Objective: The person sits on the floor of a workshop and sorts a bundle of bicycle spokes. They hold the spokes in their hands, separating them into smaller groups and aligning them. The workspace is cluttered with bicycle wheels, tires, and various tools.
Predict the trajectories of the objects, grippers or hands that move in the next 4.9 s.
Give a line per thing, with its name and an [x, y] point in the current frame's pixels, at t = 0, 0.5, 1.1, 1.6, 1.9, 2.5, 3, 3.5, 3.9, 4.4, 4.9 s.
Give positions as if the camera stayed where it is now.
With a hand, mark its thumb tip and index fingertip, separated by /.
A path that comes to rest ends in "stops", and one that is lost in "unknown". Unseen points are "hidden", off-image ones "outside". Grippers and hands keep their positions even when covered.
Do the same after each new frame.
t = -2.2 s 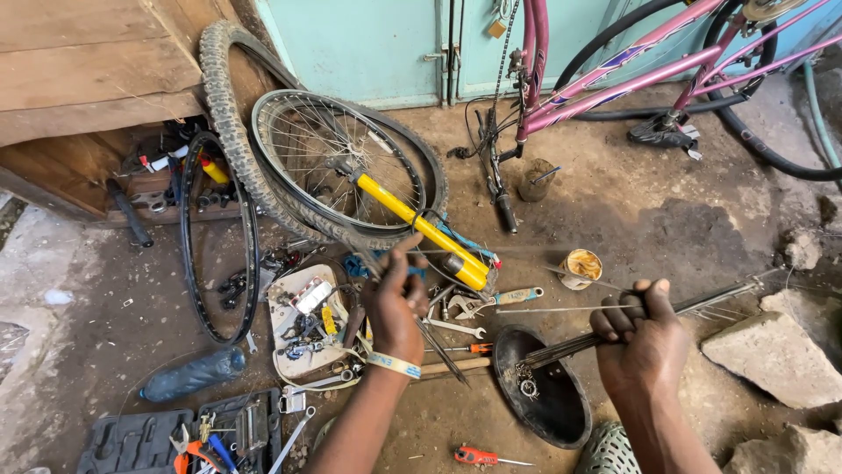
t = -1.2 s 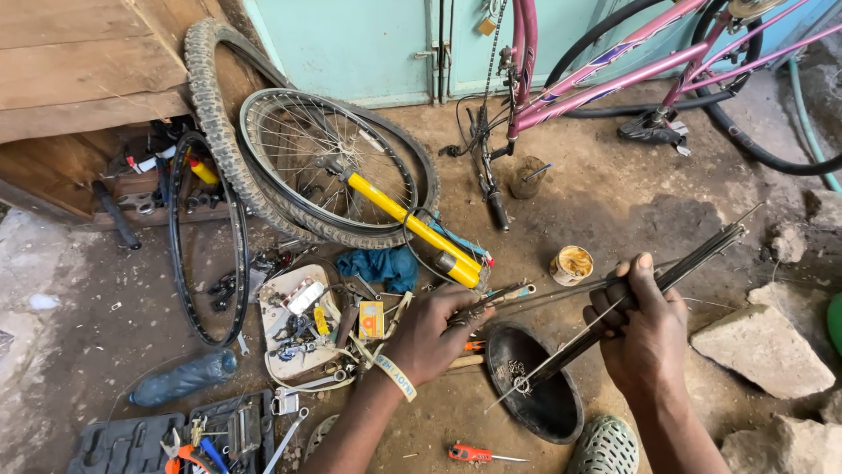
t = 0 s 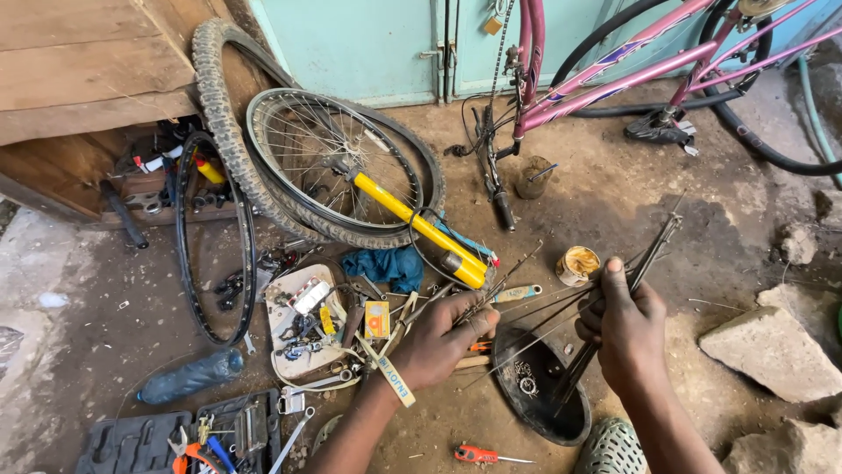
large bundle of bicycle spokes: [618, 311] [638, 308] [621, 305] [635, 304] [652, 301] [661, 306] [626, 316] [621, 309] [590, 307] [597, 311] [618, 303]
small bundle of bicycle spokes: [467, 313] [434, 285] [437, 293] [456, 295] [452, 293] [437, 290] [423, 299] [394, 281] [471, 326] [450, 294] [460, 293]
left hand: [497, 315]/[492, 331] [456, 284]/[463, 306] [455, 270]/[456, 286] [490, 295]/[467, 316] [485, 293]/[487, 294] [471, 282]/[466, 305] [444, 270]/[454, 283] [416, 252]/[413, 283] [517, 321]/[484, 330] [466, 278]/[478, 297] [484, 290]/[482, 315]
right hand: [617, 260]/[603, 289] [645, 258]/[622, 285] [624, 254]/[601, 286] [653, 248]/[623, 282] [677, 248]/[643, 278] [693, 256]/[663, 281] [660, 262]/[627, 286] [625, 263]/[607, 294] [571, 272]/[571, 303] [592, 265]/[582, 305] [623, 256]/[597, 299]

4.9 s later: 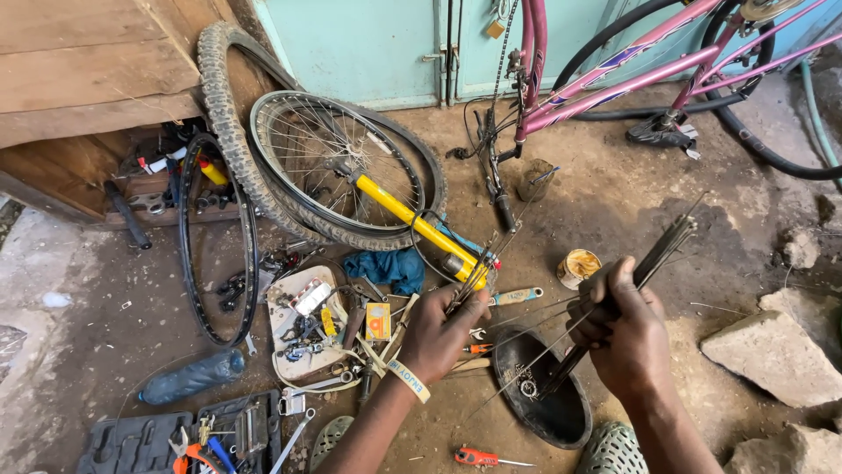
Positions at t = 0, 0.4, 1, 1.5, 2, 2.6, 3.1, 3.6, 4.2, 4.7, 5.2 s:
large bundle of bicycle spokes: [618, 305] [640, 305] [605, 336] [607, 333] [582, 341] [548, 359] [568, 356] [541, 366] [503, 398] [512, 387] [494, 378]
small bundle of bicycle spokes: [460, 295] [458, 298] [443, 299] [366, 303] [418, 291] [445, 290] [391, 286] [427, 297] [418, 289] [379, 292] [388, 290]
left hand: [485, 291]/[482, 317] [482, 289]/[487, 326] [472, 281]/[482, 271] [341, 267]/[348, 279] [434, 265]/[449, 276] [463, 276]/[469, 300] [391, 259]/[419, 278] [435, 268]/[461, 272] [426, 265]/[448, 278] [354, 243]/[375, 272] [362, 244]/[383, 270]
right hand: [623, 258]/[598, 301] [665, 253]/[628, 293] [643, 287]/[623, 305] [640, 282]/[624, 302] [604, 284]/[600, 300] [568, 304]/[560, 315] [588, 313]/[578, 320] [573, 320]/[556, 330] [519, 329]/[511, 359] [507, 326]/[502, 352] [457, 340]/[480, 371]

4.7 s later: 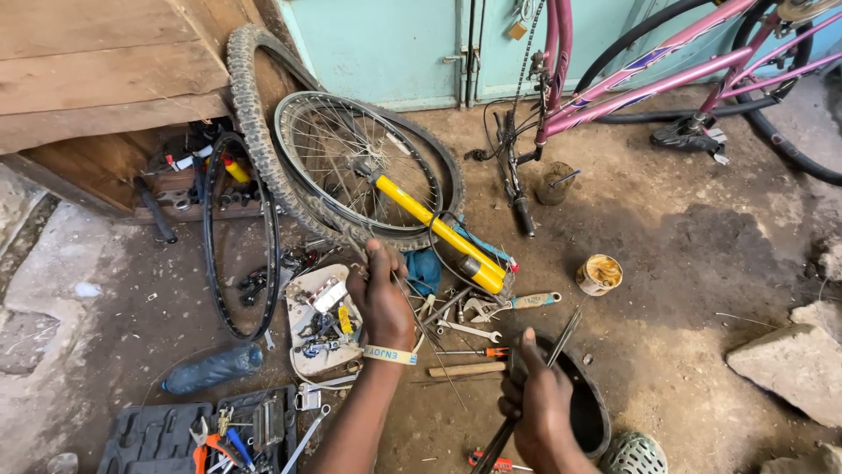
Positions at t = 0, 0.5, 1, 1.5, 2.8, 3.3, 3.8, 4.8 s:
large bundle of bicycle spokes: [529, 392] [511, 382] [543, 375] [497, 401] [499, 405] [498, 404] [513, 405] [508, 372]
small bundle of bicycle spokes: [397, 292] [405, 290] [414, 299] [424, 301] [412, 296] [446, 309] [415, 286] [458, 286]
left hand: [374, 242]/[394, 272] [381, 244]/[402, 270] [376, 235]/[397, 261] [396, 239]/[416, 276] [416, 255]/[428, 301] [450, 266]/[463, 306] [404, 245]/[428, 288] [490, 286]/[493, 306]
right hand: [524, 330]/[520, 356] [473, 342]/[496, 375] [545, 323]/[509, 337] [506, 346]/[485, 367] [510, 358]/[483, 374] [486, 368]/[473, 372] [513, 363]/[492, 375] [495, 331]/[489, 362]

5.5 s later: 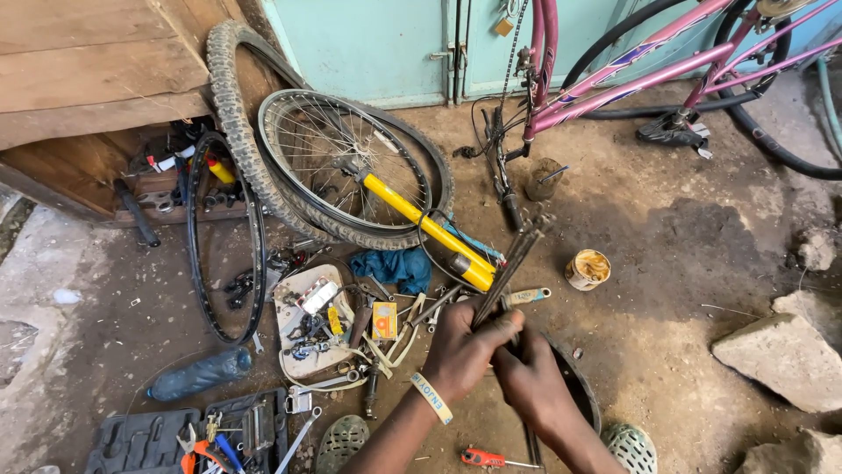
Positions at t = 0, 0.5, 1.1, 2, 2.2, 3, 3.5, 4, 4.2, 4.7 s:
large bundle of bicycle spokes: [521, 375] [514, 316] [498, 321] [471, 312] [461, 305] [479, 307] [433, 304] [404, 320] [416, 332] [426, 318]
small bundle of bicycle spokes: [489, 303] [438, 281] [477, 321] hidden hidden hidden hidden hidden hidden hidden
left hand: [518, 316]/[508, 328] [446, 270]/[476, 280] [471, 299]/[489, 310] [480, 287]/[483, 324] [489, 292]/[473, 334] [501, 299]/[509, 323] [426, 268]/[441, 294] [401, 270]/[411, 303] [413, 279]/[419, 320] [421, 276]/[435, 309]
right hand: [498, 346]/[484, 333] [513, 319]/[508, 345] [498, 329]/[483, 329] [505, 333]/[490, 334] [517, 323]/[488, 335] [492, 337]/[477, 354] [461, 344]/[468, 375] [444, 377]/[448, 401] [447, 389]/[453, 394] [455, 377]/[461, 399]

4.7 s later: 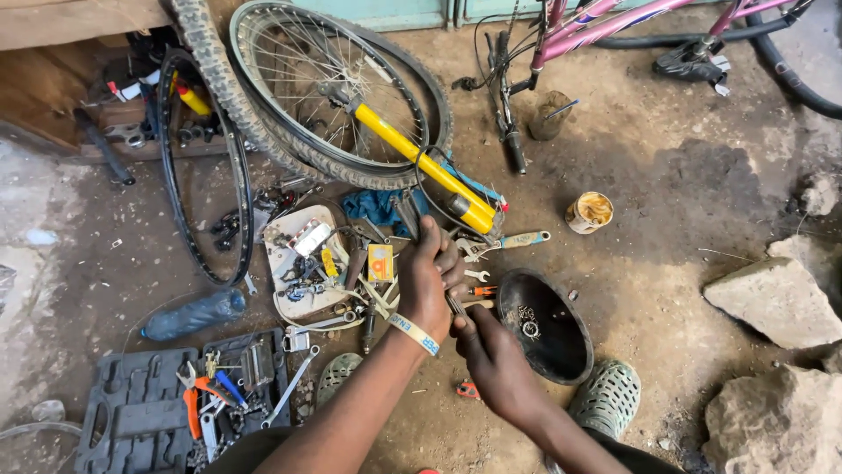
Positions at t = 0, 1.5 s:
large bundle of bicycle spokes: [432, 261] [408, 313]
left hand: [427, 215]/[442, 251] [409, 319]/[408, 328]
right hand: [461, 320]/[467, 342] [458, 328]/[452, 323]

